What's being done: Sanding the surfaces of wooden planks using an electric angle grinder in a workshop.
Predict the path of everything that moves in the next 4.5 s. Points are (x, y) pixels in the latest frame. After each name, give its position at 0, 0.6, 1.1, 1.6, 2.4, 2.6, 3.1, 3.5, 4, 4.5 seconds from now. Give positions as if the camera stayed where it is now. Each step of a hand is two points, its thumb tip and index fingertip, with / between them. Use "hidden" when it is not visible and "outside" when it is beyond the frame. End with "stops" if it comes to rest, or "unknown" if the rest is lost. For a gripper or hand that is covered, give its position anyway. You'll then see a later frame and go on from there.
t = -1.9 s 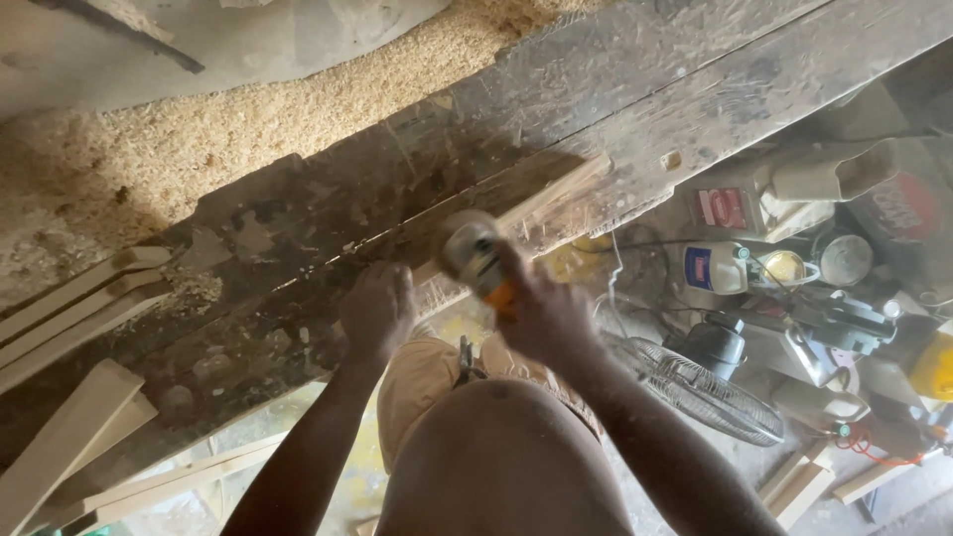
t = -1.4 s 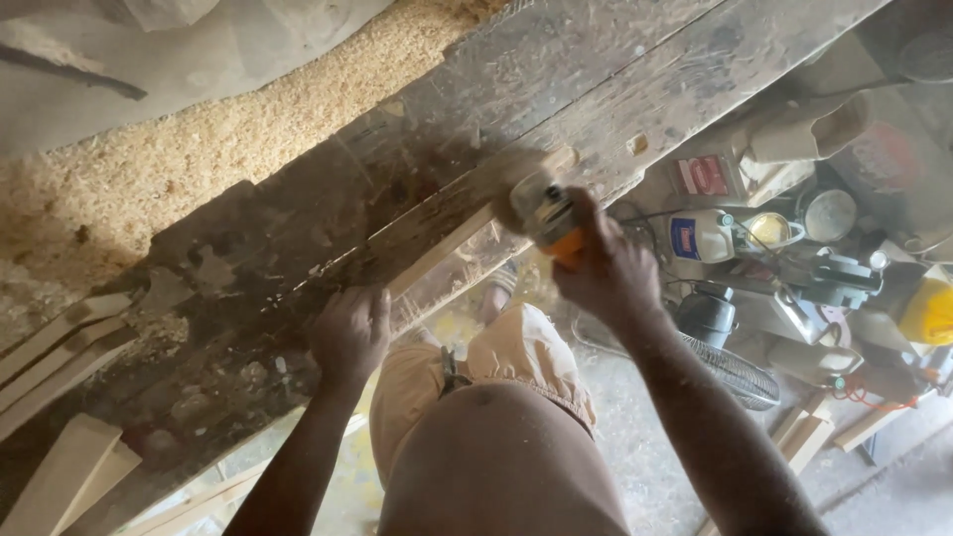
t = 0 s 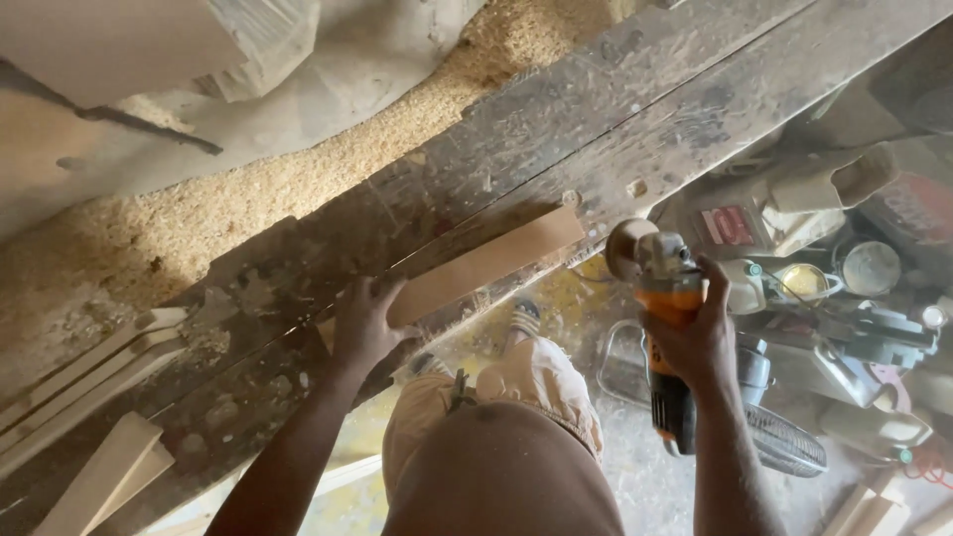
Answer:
orange and black angle grinder: (670, 302) (483, 324) (598, 248) (492, 308) (609, 292) (519, 321) (616, 243) (497, 302) (548, 253) (535, 268)
left hand: (417, 337)/(405, 277) (415, 323)/(398, 313) (413, 323)/(392, 322) (410, 326)/(394, 317) (430, 326)/(422, 300) (433, 329)/(407, 293) (434, 330)/(408, 296) (428, 329)/(391, 287) stops
right hand: (637, 309)/(694, 257) (481, 352)/(484, 291) (586, 272)/(607, 204) (504, 334)/(493, 270) (585, 311)/(625, 248) (516, 342)/(522, 284) (598, 269)/(623, 207) (501, 322)/(511, 284) (539, 281)/(553, 219) (536, 296)/(545, 238)

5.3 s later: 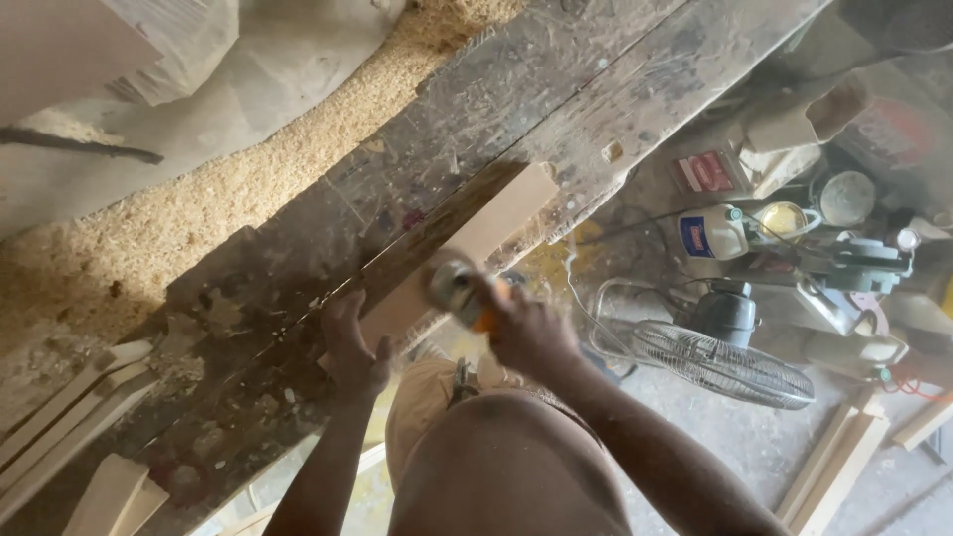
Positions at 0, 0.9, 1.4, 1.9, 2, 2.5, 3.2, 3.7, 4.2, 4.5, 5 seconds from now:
orange and black angle grinder: (485, 313) hidden hidden (581, 301) (590, 318) (628, 323) (502, 312) (601, 218) (601, 221) (542, 265) (586, 231)
pale wooden plank: (441, 271) (216, 406) outside stops
pale wooden plank with knots: (66, 450) (66, 450) (84, 441) (85, 441) (100, 432) (464, 250) (479, 256) (480, 251) (475, 256) (467, 264) (468, 262)
left hand: (392, 340)/(361, 291) (154, 478)/(157, 436) (34, 511)/outside (9, 519)/outside (38, 502)/(9, 486) (447, 285)/(430, 266) (420, 324)/(409, 316) (420, 326)/(404, 326) (419, 322)/(404, 325) (422, 319)/(404, 320) (421, 321)/(407, 313)

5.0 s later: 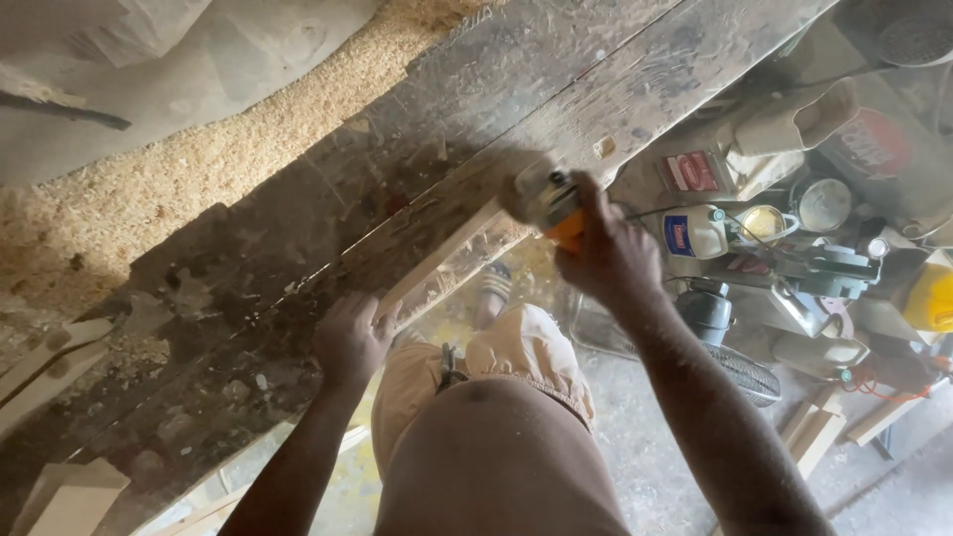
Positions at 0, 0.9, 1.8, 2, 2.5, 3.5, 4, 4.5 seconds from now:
orange and black angle grinder: (566, 226) (645, 293) (595, 262) (554, 270) (614, 257) (654, 239) (738, 335) (699, 325)
pale wooden plank with knots: (447, 250) (442, 254) (456, 266) (461, 262) (458, 263) (451, 266) (447, 271) (400, 250)
left hand: (394, 310)/(381, 301) (390, 313)/(366, 284) (387, 314)/(385, 295) (390, 314)/(385, 296) (395, 314)/(379, 305) (397, 309)/(373, 313) (474, 256)/(495, 256) (357, 273)/(334, 288)
right hand: (563, 255)/(574, 178) (614, 298)/(675, 237) (581, 287)/(613, 216) (541, 294)/(563, 224) (598, 280)/(635, 208) (630, 254)/(677, 194) (707, 336)/(794, 296) (669, 335)/(753, 278)

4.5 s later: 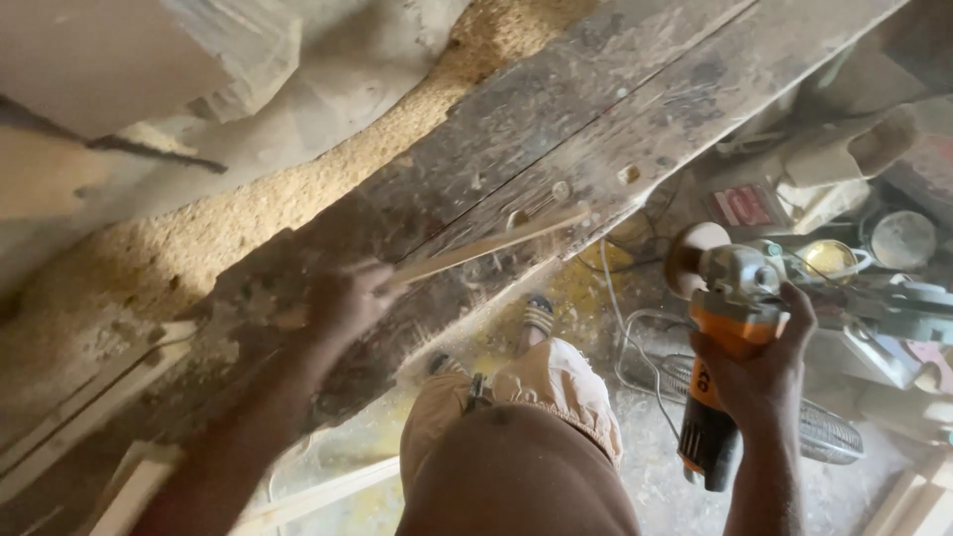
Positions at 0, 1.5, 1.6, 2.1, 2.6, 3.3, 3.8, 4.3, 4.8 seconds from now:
orange and black angle grinder: (730, 335) (540, 277) (592, 248) (496, 301) (591, 231) (609, 231) (695, 252) (641, 320) (485, 318)
pale wooden plank with knots: (439, 264) (468, 270) (470, 269) (475, 265) (473, 264) (478, 262) (470, 267) (464, 259) (471, 257)
left hand: (401, 283)/(381, 295) (405, 311)/(400, 320) (404, 310)/(400, 325) (404, 311)/(399, 320) (400, 309)/(396, 323) (400, 309)/(394, 328) (406, 329)/(396, 324) (416, 319)/(399, 294) (423, 313)/(408, 310)
right hand: (699, 345)/(784, 287) (537, 297)/(534, 234) (585, 269)/(596, 196) (502, 332)/(498, 279) (582, 256)/(596, 183) (603, 258)/(617, 184) (663, 264)/(729, 197) (604, 334)/(661, 264) (490, 343)/(479, 280)

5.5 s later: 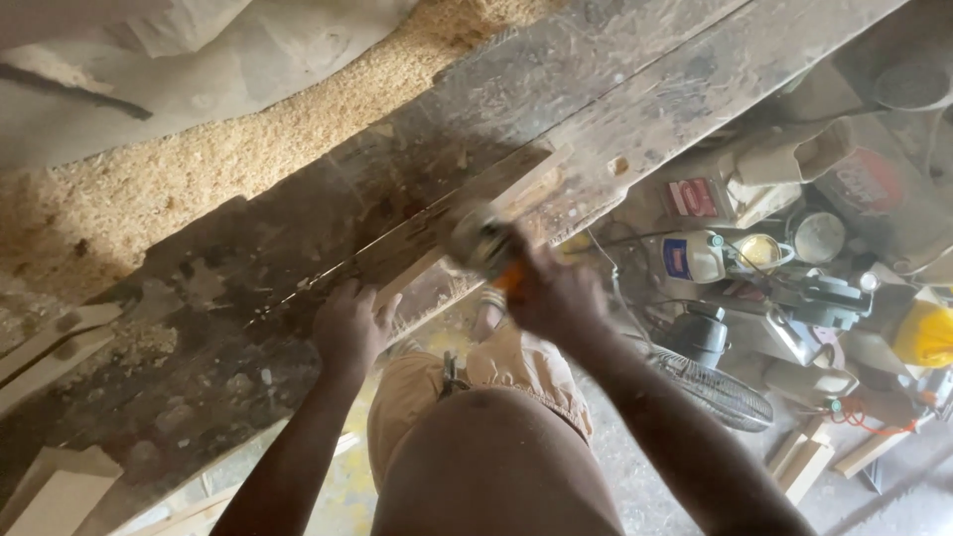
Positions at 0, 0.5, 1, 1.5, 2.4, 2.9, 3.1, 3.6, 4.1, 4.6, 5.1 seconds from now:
orange and black angle grinder: (506, 272) (616, 195) (521, 245) (682, 212) (557, 240) (497, 263) (543, 216) (482, 272) (586, 194) (446, 298) (717, 359)
left hand: (396, 302)/(373, 301) (397, 302)/(369, 307) (398, 298)/(370, 302) (399, 310)/(371, 299) (403, 316)/(370, 281) (402, 317)/(370, 283) (402, 318)/(372, 281) (394, 323)/(360, 278) (388, 328)/(360, 283) (358, 323)/(335, 273) (438, 218)/(518, 243)
right hand: (506, 300)/(503, 230) (602, 222)/(631, 142) (517, 274)/(530, 231) (646, 220)/(711, 148) (550, 258)/(556, 195) (501, 289)/(490, 227) (543, 237)/(542, 172) (487, 300)/(481, 240) (580, 220)/(598, 152) (458, 328)/(436, 264) (683, 366)/(769, 326)

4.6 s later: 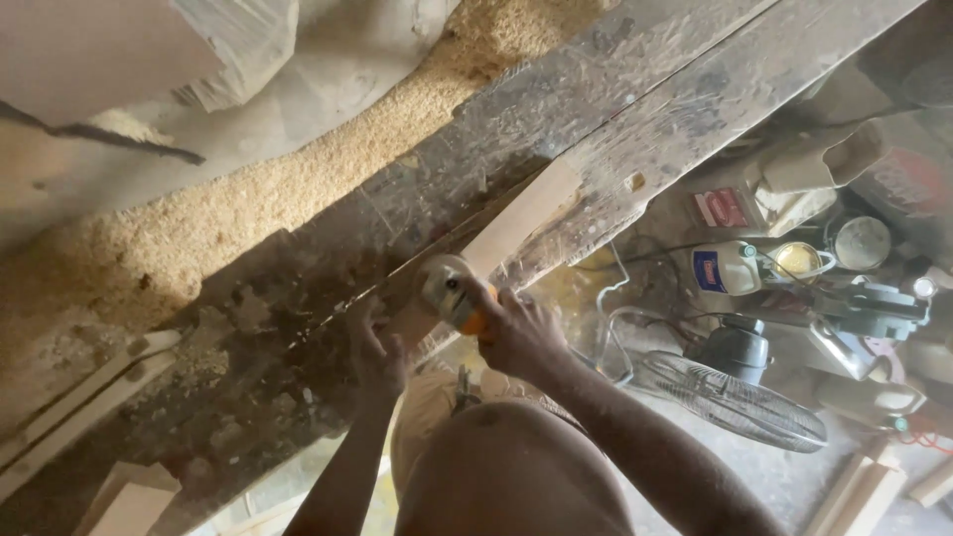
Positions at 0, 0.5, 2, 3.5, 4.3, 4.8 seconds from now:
orange and black angle grinder: (472, 313) (746, 367) (586, 272) (573, 285) (565, 247) (570, 247)
pale wooden plank with knots: (479, 259) (473, 271) (454, 296) (455, 297) (460, 290) (467, 287)
left hand: (391, 339)/(369, 292) (463, 238)/(540, 258) (399, 336)/(383, 299) (385, 340)/(374, 299) (391, 335)/(377, 301) (394, 331)/(378, 301)
right hand: (485, 341)/(463, 280) (710, 374)/(798, 332) (573, 295)/(600, 232) (570, 312)/(582, 249) (577, 273)/(580, 207) (585, 265)/(585, 212)

